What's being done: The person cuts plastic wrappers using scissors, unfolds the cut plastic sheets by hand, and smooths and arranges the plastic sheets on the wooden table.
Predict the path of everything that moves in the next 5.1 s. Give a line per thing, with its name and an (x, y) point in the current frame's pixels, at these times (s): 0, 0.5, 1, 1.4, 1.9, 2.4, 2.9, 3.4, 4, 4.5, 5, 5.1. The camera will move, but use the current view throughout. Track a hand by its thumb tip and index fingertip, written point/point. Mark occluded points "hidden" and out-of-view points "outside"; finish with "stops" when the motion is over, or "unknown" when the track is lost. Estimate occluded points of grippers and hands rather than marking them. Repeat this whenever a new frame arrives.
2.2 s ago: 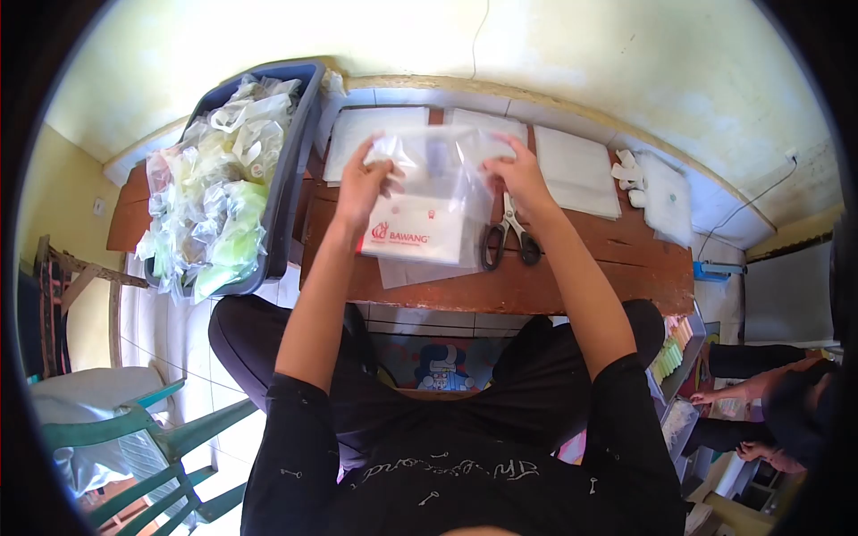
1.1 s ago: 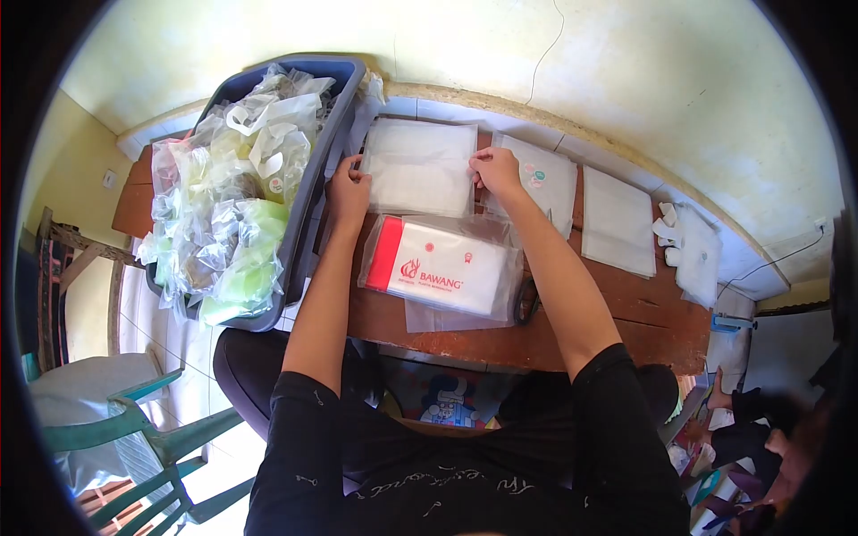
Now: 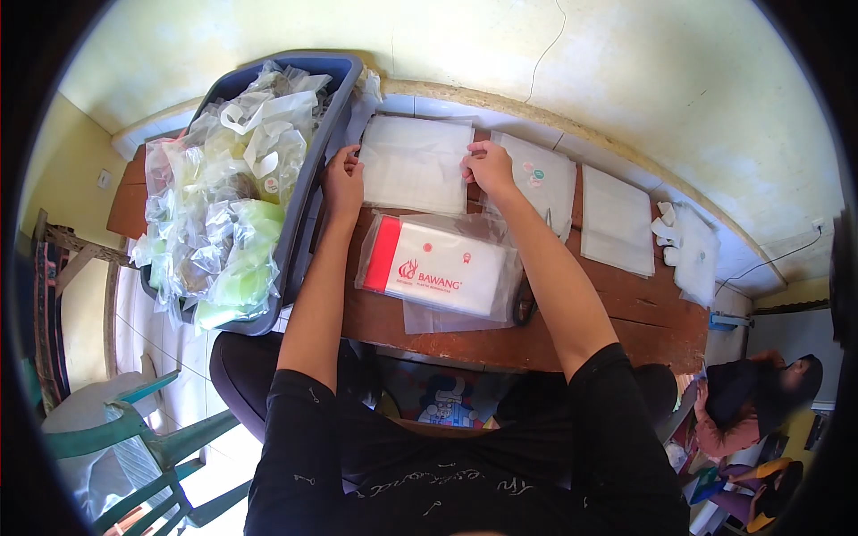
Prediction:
clear plastic sheet: (452, 320) (452, 320) (452, 320) (452, 320) (452, 320) (475, 317) (477, 316) (492, 275) (506, 266) (504, 265) (544, 239) (543, 238)
left hand: (361, 165)/(358, 148) (368, 165)/(357, 150) (366, 164)/(356, 148) (365, 157)/(364, 143) (472, 269)/(471, 256) (463, 332)/(475, 312) (467, 331)/(475, 312) (473, 296)/(468, 289) (459, 246)/(460, 245) (467, 218)/(470, 220) (510, 218)/(508, 230) (511, 212)/(509, 220)
right hand: (464, 159)/(467, 150) (462, 164)/(474, 151) (459, 169)/(470, 152) (473, 183)/(478, 167) (519, 277)/(521, 259) (496, 338)/(489, 316) (496, 325)/(493, 313) (537, 286)/(534, 281) (582, 273)/(580, 261) (577, 276)/(573, 254) (624, 249)/(614, 246) (627, 252)/(617, 246)

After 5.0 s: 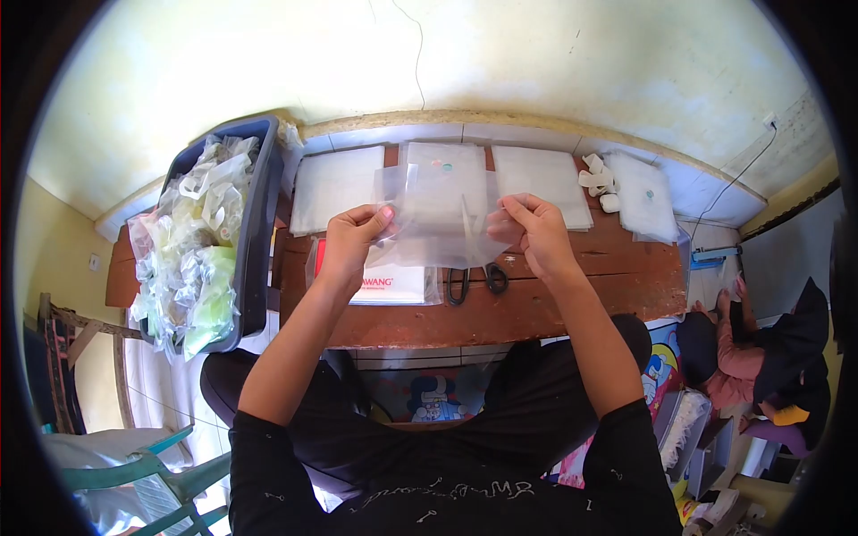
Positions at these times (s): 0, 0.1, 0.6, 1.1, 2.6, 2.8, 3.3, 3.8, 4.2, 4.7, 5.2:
clear plastic sheet: (438, 217) (438, 216) (444, 208) (442, 214) (531, 199) (538, 193) stops
left hand: (388, 206)/(393, 217) (387, 201)/(394, 209) (382, 192)/(396, 197) (386, 196)/(394, 199) (494, 205)/(488, 202) (509, 202)/(504, 202) (511, 196)/(510, 206) (518, 209)/(509, 222) (513, 206)/(498, 214) (484, 212)/(474, 201) (403, 295)/(403, 274)
right hand: (507, 200)/(500, 201) (511, 201)/(503, 200) (510, 202)/(508, 199) (503, 208)/(503, 208) (571, 194)/(571, 182) (575, 186)/(577, 176) (579, 180)/(577, 174) (579, 183)/(577, 173) (578, 187)/(576, 181) (541, 209)/(542, 206) (455, 290)/(452, 283)

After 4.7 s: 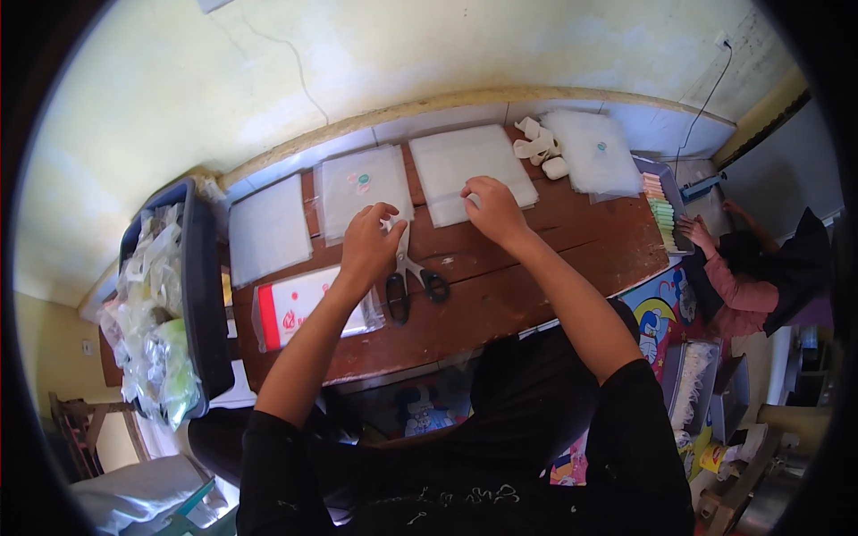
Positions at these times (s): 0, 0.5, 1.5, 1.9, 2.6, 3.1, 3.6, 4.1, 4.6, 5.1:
red and white Bawang plastic pack: (306, 306) (306, 306) (307, 308) (306, 308) (310, 316) (309, 319) (305, 322) stops
left hand: (400, 222)/(389, 212) (339, 330)/(334, 309) (347, 336)/(343, 320) (344, 338)/(344, 332) (349, 347)/(335, 293) (339, 350)/(328, 282) (323, 364)/(339, 298) (326, 366)/(341, 299) (333, 366)/(341, 301) (347, 346)/(346, 302)
right hand: (468, 199)/(468, 195) (387, 314)/(381, 307) (365, 307)/(366, 301) (361, 314)/(367, 314) (359, 315)/(362, 311) (361, 322)/(354, 317) (359, 335)/(341, 327) (352, 332)/(342, 324) (348, 330)/(338, 325) (363, 319)/(353, 318)

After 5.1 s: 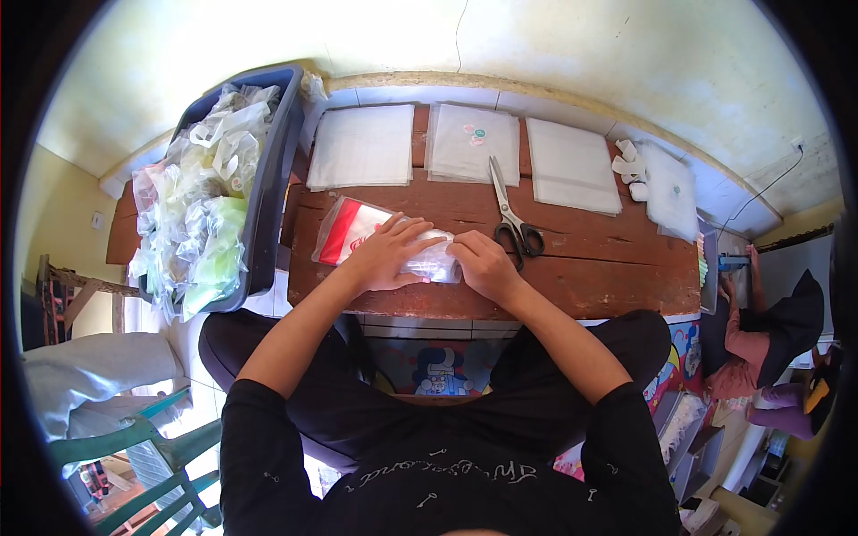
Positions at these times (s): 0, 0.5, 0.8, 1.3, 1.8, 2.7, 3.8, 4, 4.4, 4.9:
clear plastic sheet: hidden hidden hidden (460, 249) (459, 245) (507, 209) (497, 225) (488, 224) (458, 232) (447, 254)
red and white Bawang plastic pack: (386, 243) (387, 244) (385, 244) (385, 240) (386, 238) (387, 240) (354, 227) stops
left hand: (425, 281)/(441, 237) (448, 282)/(458, 232) (440, 275)/(452, 227) (440, 264)/(445, 231) (437, 262)/(443, 232) (447, 282)/(456, 251) (411, 248)/(412, 235) (424, 236)/(425, 221) (416, 209)/(417, 179) (409, 211)/(393, 182)
right hand: (460, 258)/(452, 252) (447, 268)/(447, 264) (445, 271)/(443, 267) (476, 243)/(475, 235) (480, 233)/(476, 228) (592, 164)/(588, 155) (559, 182)/(558, 169) (552, 180)/(552, 168) (533, 189)/(526, 179) (490, 236)/(488, 225)

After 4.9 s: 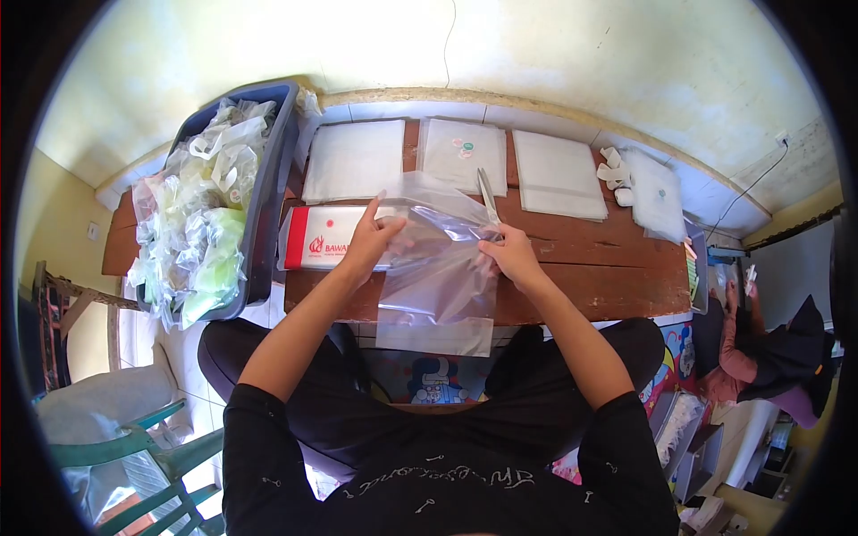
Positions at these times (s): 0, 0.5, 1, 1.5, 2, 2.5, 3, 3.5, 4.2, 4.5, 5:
clear plastic sheet: (438, 263) (459, 265) (469, 253) (465, 258) (465, 261) (455, 262) (456, 252) (498, 239) (470, 260) stops
black-handled scissors: (495, 221) (509, 227) (540, 236) (556, 253) (556, 264) stops
left hand: (401, 222)/(386, 195) (413, 231)/(399, 194) (422, 230)/(416, 196) (422, 241)/(430, 207) (425, 242)/(434, 195) (439, 237)/(458, 185) (425, 212)/(442, 163) (450, 236)/(442, 202) (424, 224)/(425, 217) (419, 210)/(417, 208) (426, 228)/(421, 211)
right hand: (479, 244)/(478, 234) (504, 239)/(510, 232) (528, 248)/(531, 225) (533, 265)/(536, 245) (509, 238)/(519, 226) (500, 219)/(516, 196) (512, 216)/(498, 205) (541, 160)/(543, 149) (524, 281)/(516, 278) (531, 289)/(515, 281) (534, 251)/(531, 237)

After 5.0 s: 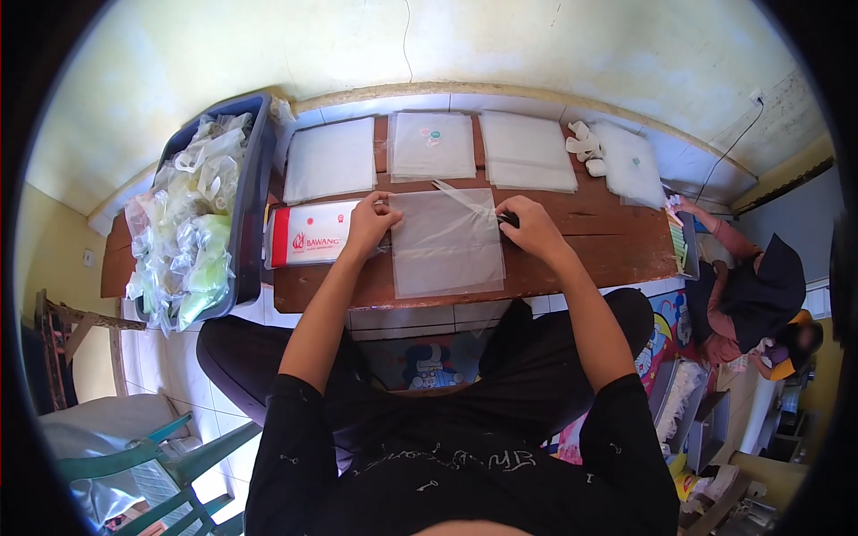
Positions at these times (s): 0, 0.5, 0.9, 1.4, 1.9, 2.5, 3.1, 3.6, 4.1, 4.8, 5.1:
clear plastic sheet: (446, 243) (449, 241) (447, 256) (455, 226) (448, 215) (446, 215) (453, 213) (445, 214) (436, 251) stops
left hand: (400, 215)/(394, 200) (413, 212)/(414, 190) (435, 225)/(446, 199) (406, 192)/(406, 190) (388, 173)/(391, 170) (389, 174)/(387, 165) (392, 175)/(393, 171) (383, 168)/(385, 164) (386, 200)/(387, 199) (391, 212)/(387, 204) (389, 209)/(386, 203)
right hand: (505, 225)/(500, 212) (474, 213)/(476, 185) (456, 224)/(456, 210) (498, 185)/(498, 180) (500, 185)/(501, 175) (502, 182)/(501, 171) (503, 182)/(501, 173) (503, 182)/(507, 171) (478, 203)/(481, 192) (474, 205)/(478, 192) (476, 215)/(480, 192)

